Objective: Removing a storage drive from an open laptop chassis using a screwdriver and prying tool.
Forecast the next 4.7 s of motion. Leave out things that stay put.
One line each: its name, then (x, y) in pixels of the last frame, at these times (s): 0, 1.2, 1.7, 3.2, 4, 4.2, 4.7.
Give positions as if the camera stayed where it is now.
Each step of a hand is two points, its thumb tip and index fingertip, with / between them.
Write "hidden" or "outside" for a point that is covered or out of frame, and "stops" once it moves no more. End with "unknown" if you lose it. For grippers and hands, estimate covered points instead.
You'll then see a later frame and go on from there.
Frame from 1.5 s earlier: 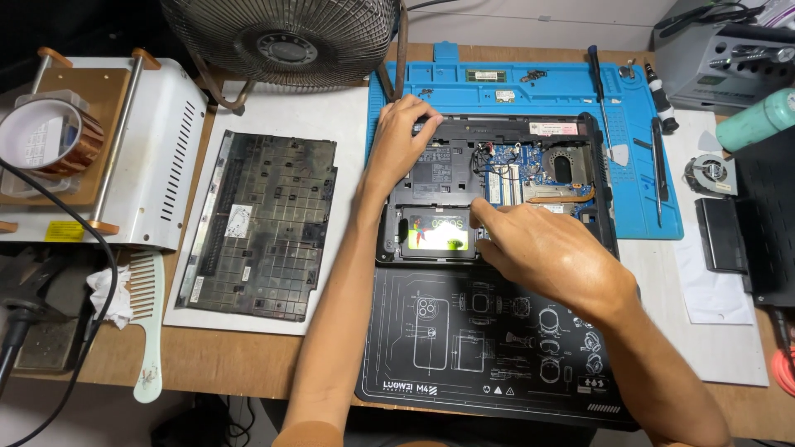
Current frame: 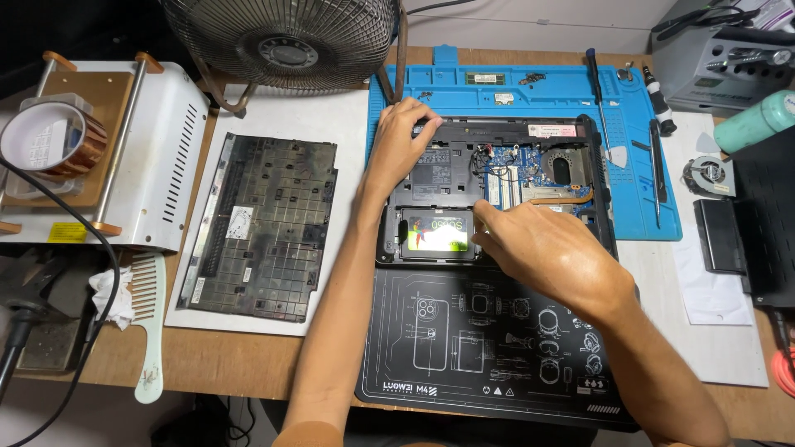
screwdriver with green cap: hidden hidden hidden (488, 247) (489, 245) (492, 243) (540, 157)
right hand: (494, 246)/(482, 215) (496, 250)/(486, 223) (497, 254)/(487, 222) (495, 262)/(484, 232) (494, 259)/(483, 230) (498, 257)/(488, 227) (516, 161)/(522, 157)

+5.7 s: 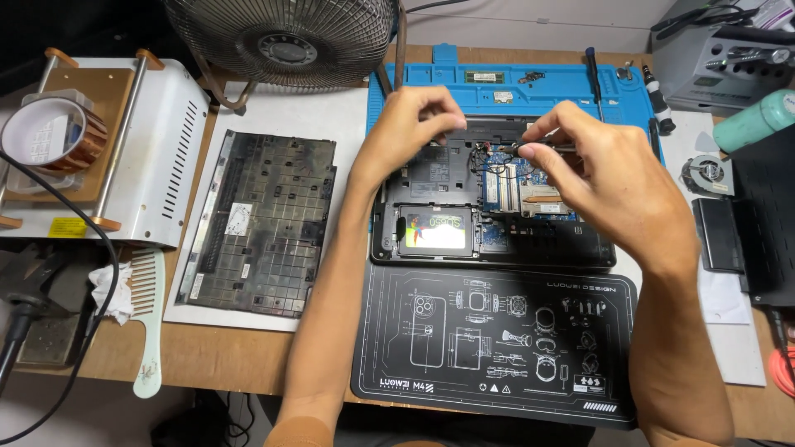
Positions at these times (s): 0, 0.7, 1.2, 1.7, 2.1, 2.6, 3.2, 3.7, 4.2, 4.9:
screwdriver with green cap: (547, 148) (611, 133) (601, 132) (502, 169) (502, 185) (507, 205) (503, 205) (496, 206) (433, 229) (408, 244)
black flat prying tool: (655, 139) (655, 139) (655, 139) (655, 139) (655, 139) (655, 139) (662, 153) (673, 144) (717, 71) (511, 214)
left hand: (467, 121)/(463, 127) (404, 93)/(427, 94) (438, 126)/(447, 114) (485, 185)/(485, 152) (485, 197)/(489, 168) (483, 211)/(492, 194) (480, 212)/(488, 194) (469, 211)/(479, 195) (432, 200)/(439, 194) (413, 217)/(403, 225)
right hand: (525, 150)/(530, 149) (583, 134)/(589, 135) (575, 135)/(584, 135) (488, 184)/(500, 162) (492, 192)/(507, 175) (696, 152)/(685, 158) (650, 150)/(658, 149) (666, 137)/(681, 136) (718, 60)/(714, 30) (483, 222)/(479, 209)

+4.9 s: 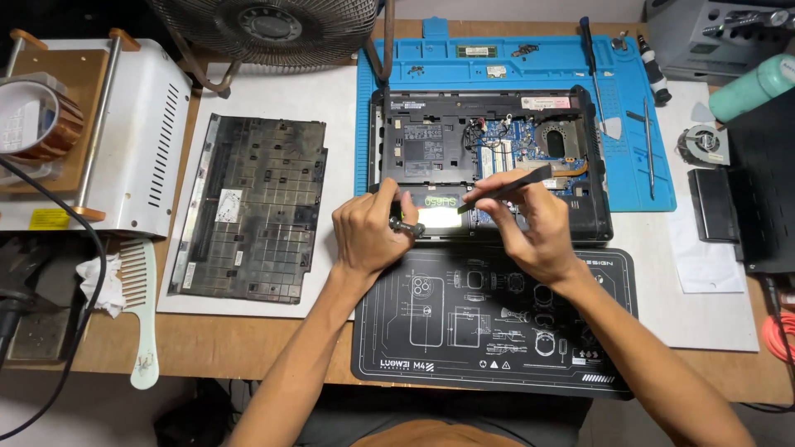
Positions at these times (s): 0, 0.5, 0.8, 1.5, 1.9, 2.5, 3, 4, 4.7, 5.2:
black flat prying tool: (507, 187) (501, 168) (492, 165) (485, 173) (489, 166) (492, 164) (492, 162) (489, 165) (486, 161) (509, 171)
right hand: (478, 200)/(474, 187) (488, 181)/(486, 172) (482, 182)/(479, 170) (470, 184)/(473, 179) (466, 184)/(478, 181) (468, 182)/(480, 183) (469, 180)/(480, 183) (469, 182)/(477, 183) (473, 181)/(466, 174) (486, 188)/(490, 176)

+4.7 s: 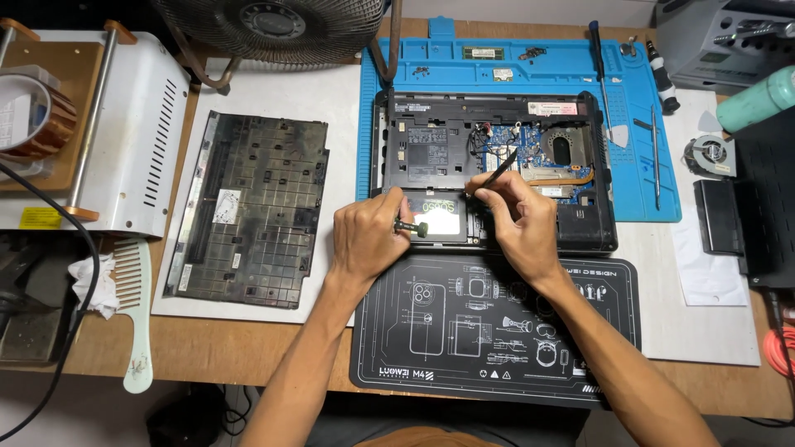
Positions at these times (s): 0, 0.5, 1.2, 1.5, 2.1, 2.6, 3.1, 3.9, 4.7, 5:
screwdriver with green cap: (406, 226) (405, 226) (405, 226) (404, 226) (407, 228) (410, 242) (417, 237) (423, 237) (430, 242) (425, 237)
black flat prying tool: (496, 173) (518, 182) (529, 187) (529, 188) (526, 191) (527, 193) (517, 200) (497, 241) (476, 269) (474, 271)
SSD with green label: (432, 216) (430, 216) (431, 216) (430, 217) (431, 212) (431, 212) (431, 210) (436, 201) (436, 203) (429, 198)
left hand: (399, 202)/(398, 217) (400, 202)/(398, 218) (401, 203)/(398, 220) (399, 202)/(397, 219) (424, 208)/(400, 213) (452, 251)/(424, 197) (429, 249)/(429, 184) (459, 235)/(424, 166) (454, 230)/(426, 167) (448, 226)/(416, 164)
right hand: (478, 189)/(471, 182) (491, 196)/(496, 184) (496, 195)/(505, 186) (497, 193)/(505, 184) (491, 197)/(501, 186) (494, 203)/(501, 193) (494, 206)/(502, 199) (489, 239)/(480, 238) (450, 255)/(451, 236) (452, 269)/(455, 235)

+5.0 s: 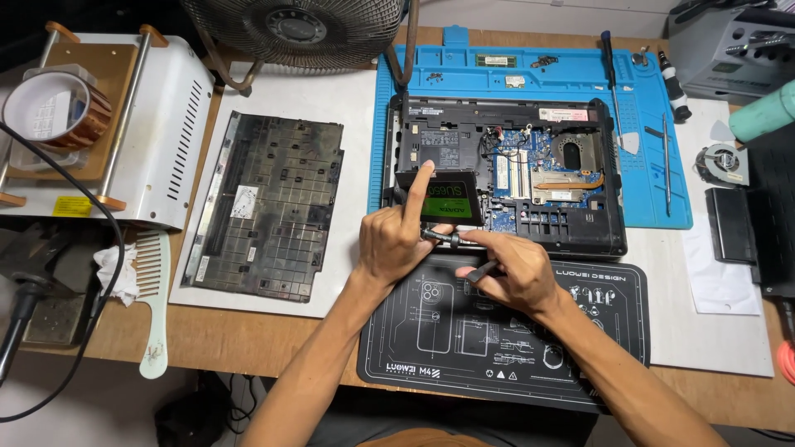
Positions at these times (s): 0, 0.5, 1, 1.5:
screwdriver with green cap: (435, 236) (421, 228) (414, 225) (438, 234)
black flat prying tool: (482, 271) (468, 265) (423, 277) (430, 278)
SSD with green label: (440, 197) (427, 189) (419, 187) (446, 203)
left hand: (457, 226)/(428, 164) (445, 217)/(413, 159) (439, 206)/(397, 157) (461, 229)/(433, 172)
right hand: (460, 269)/(464, 235) (462, 273)/(461, 260) (436, 278)/(446, 274) (442, 274)/(459, 259)

